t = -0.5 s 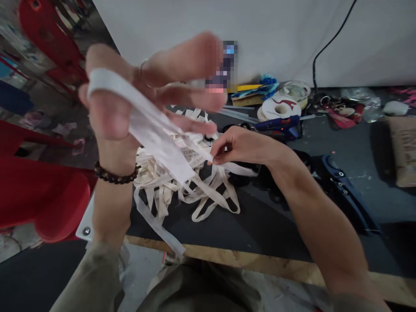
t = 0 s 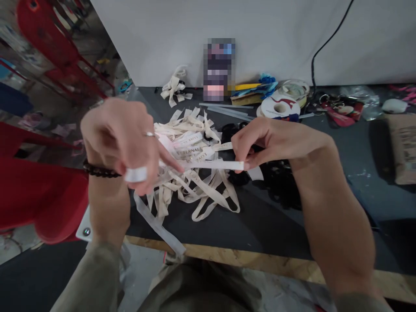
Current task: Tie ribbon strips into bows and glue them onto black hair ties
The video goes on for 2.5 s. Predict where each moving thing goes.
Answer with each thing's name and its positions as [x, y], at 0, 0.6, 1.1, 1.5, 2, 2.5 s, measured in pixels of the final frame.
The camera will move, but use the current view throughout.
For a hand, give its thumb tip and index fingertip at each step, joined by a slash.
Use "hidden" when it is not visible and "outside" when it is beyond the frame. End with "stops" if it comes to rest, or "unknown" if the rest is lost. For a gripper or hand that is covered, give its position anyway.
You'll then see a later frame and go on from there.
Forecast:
white ribbon strip with gold lettering: [202, 165] [215, 170] [218, 170] [219, 175] [218, 173] [213, 172]
left hand: [144, 175]/[136, 190] [189, 168]/[186, 171] [199, 150]/[192, 156] [206, 154]/[200, 161] [208, 153]/[205, 156] [209, 141]/[190, 149]
right hand: [235, 175]/[237, 171] [263, 170]/[253, 162] [238, 170]/[240, 170] [227, 164]/[229, 166] [228, 156]/[232, 158] [238, 154]/[232, 161]

